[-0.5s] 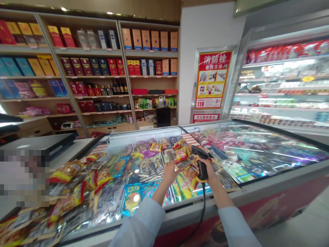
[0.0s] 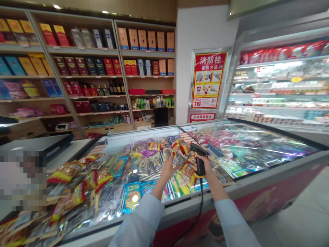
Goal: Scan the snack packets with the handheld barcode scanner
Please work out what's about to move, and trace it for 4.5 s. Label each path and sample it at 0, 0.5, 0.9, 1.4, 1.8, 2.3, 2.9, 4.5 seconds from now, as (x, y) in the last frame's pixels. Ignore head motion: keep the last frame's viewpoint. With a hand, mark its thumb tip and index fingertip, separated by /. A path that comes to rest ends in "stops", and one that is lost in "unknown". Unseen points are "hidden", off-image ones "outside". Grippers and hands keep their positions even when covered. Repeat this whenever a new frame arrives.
black and yellow barcode scanner: (199, 158) (185, 153) (164, 165) (166, 164) (165, 165) (165, 162) (137, 168) (209, 157)
small dark clear snack packet: (178, 161) (139, 147) (132, 153) (129, 153) (130, 153) (130, 153) (83, 166) hidden
left hand: (179, 167)/(175, 160) (138, 154)/(136, 147) (132, 160)/(130, 154) (132, 161)/(130, 154) (132, 161)/(130, 154) (132, 161)/(130, 153) (92, 172)/(93, 165) (174, 160)/(174, 153)
right hand: (196, 156)/(196, 159) (181, 149)/(181, 153) (160, 161)/(161, 165) (162, 162)/(162, 163) (161, 163)/(162, 164) (161, 162)/(163, 164) (133, 165)/(134, 169) (205, 153)/(205, 158)

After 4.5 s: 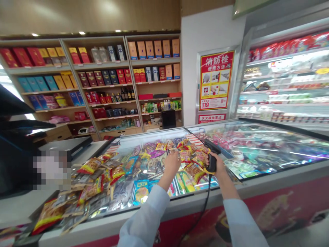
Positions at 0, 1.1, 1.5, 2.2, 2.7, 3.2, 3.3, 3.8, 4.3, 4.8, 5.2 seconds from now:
black and yellow barcode scanner: (212, 155) (214, 159) (196, 161) (168, 165) (168, 162) (145, 163) (141, 164) (137, 169) (138, 168) (136, 167) (164, 152)
small yellow and red snack packet: (171, 148) (181, 146) (151, 142) (140, 150) (141, 149) (111, 153) (104, 159) (111, 159) (112, 159) (112, 157) hidden
left hand: (179, 158)/(179, 152) (183, 152)/(179, 149) (150, 147)/(146, 144) (142, 156)/(136, 150) (141, 156)/(136, 150) (114, 157)/(112, 152) (113, 159)/(111, 156) (119, 162)/(114, 158) (119, 163)/(114, 157) (119, 162)/(115, 157) (137, 153)/(135, 153)

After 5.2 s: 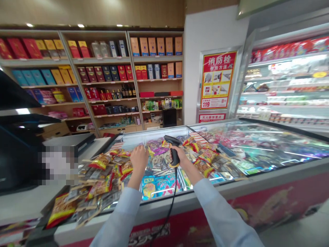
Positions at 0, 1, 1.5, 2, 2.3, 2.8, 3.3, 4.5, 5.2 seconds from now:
black and yellow barcode scanner: (174, 150) (206, 156) (206, 156) (194, 152) (182, 157) (181, 161) (182, 161) (143, 164) (143, 166)
small dark clear snack packet: hidden (180, 149) (180, 149) (163, 142) (156, 143) (153, 144) (153, 145) (109, 159) (111, 164)
left hand: (146, 150)/(144, 150) (183, 155)/(178, 148) (183, 154)/(182, 149) (163, 145)/(161, 137) (155, 149)/(155, 141) (155, 150)/(156, 144) (155, 150)/(156, 144) (112, 165)/(115, 158) (116, 166)/(117, 162)
right hand: (171, 147)/(171, 150) (202, 152)/(204, 156) (202, 153)/(203, 155) (190, 149)/(191, 151) (180, 154)/(179, 156) (177, 159)/(178, 161) (178, 158)/(179, 161) (140, 161)/(140, 164) (140, 163)/(140, 166)

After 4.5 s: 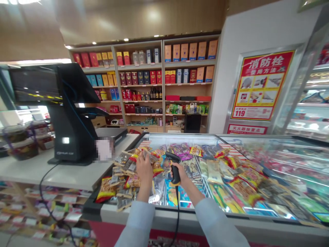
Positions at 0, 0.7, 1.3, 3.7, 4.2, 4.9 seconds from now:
black and yellow barcode scanner: (174, 167) (174, 168) (175, 168) (224, 165) (220, 159) (219, 166)
small yellow and red snack packet: (196, 151) (196, 151) (196, 151) (196, 151) (190, 151) (189, 148)
left hand: (147, 160)/(149, 154) (150, 162)/(150, 158) (150, 163)/(151, 159) (198, 160)/(192, 152) (189, 155)/(186, 150) (186, 155)/(184, 146)
right hand: (171, 163)/(171, 165) (170, 165)/(170, 168) (172, 164)/(171, 167) (219, 159)/(220, 162) (216, 154)/(217, 157) (214, 161)/(214, 163)

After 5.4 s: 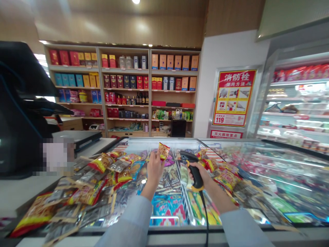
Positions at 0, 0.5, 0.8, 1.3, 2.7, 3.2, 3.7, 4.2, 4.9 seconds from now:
black and yellow barcode scanner: (194, 169) (193, 170) (193, 170) (192, 169) (143, 178) (145, 176) (217, 168) (252, 187) (251, 191)
small yellow and red snack packet: (163, 151) (162, 150) (162, 150) (162, 150) (86, 161) (85, 161) hidden hidden hidden
left hand: (162, 161)/(159, 149) (160, 159)/(158, 149) (160, 159)/(158, 149) (161, 159)/(158, 149) (89, 163)/(84, 155) (86, 163)/(81, 153) (145, 156)/(144, 146) (214, 182)/(208, 169) (233, 215)/(216, 183)
right hand: (189, 164)/(190, 167) (188, 165)/(188, 168) (188, 165)/(189, 170) (187, 164)/(189, 168) (140, 173)/(140, 177) (141, 170)/(141, 173) (211, 163)/(211, 166) (245, 180)/(245, 182) (245, 184)/(244, 185)

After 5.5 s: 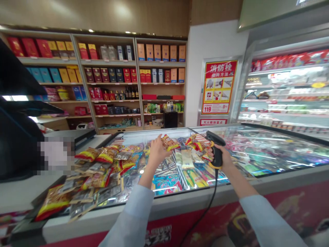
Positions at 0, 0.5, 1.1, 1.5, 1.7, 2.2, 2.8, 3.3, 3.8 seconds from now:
black and yellow barcode scanner: (217, 149) (175, 158) (174, 162) (175, 161) (175, 158) (170, 159) (184, 151) (234, 156) (235, 160)
large yellow and red snack bag: (169, 143) (146, 148) (145, 150) (144, 150) (138, 150) (136, 153) stops
left hand: (170, 151)/(162, 135) (145, 156)/(143, 142) (144, 159)/(145, 144) (143, 159)/(144, 144) (135, 153)/(135, 142) (134, 154)/(135, 149) (152, 145)/(154, 142) (202, 156)/(203, 147) (214, 160)/(211, 150)
right hand: (214, 145)/(212, 148) (171, 155)/(171, 158) (170, 158)/(170, 161) (171, 157)/(171, 161) (171, 154)/(171, 157) (166, 155)/(166, 158) (181, 147)/(181, 149) (229, 152)/(228, 154) (231, 155)/(230, 157)

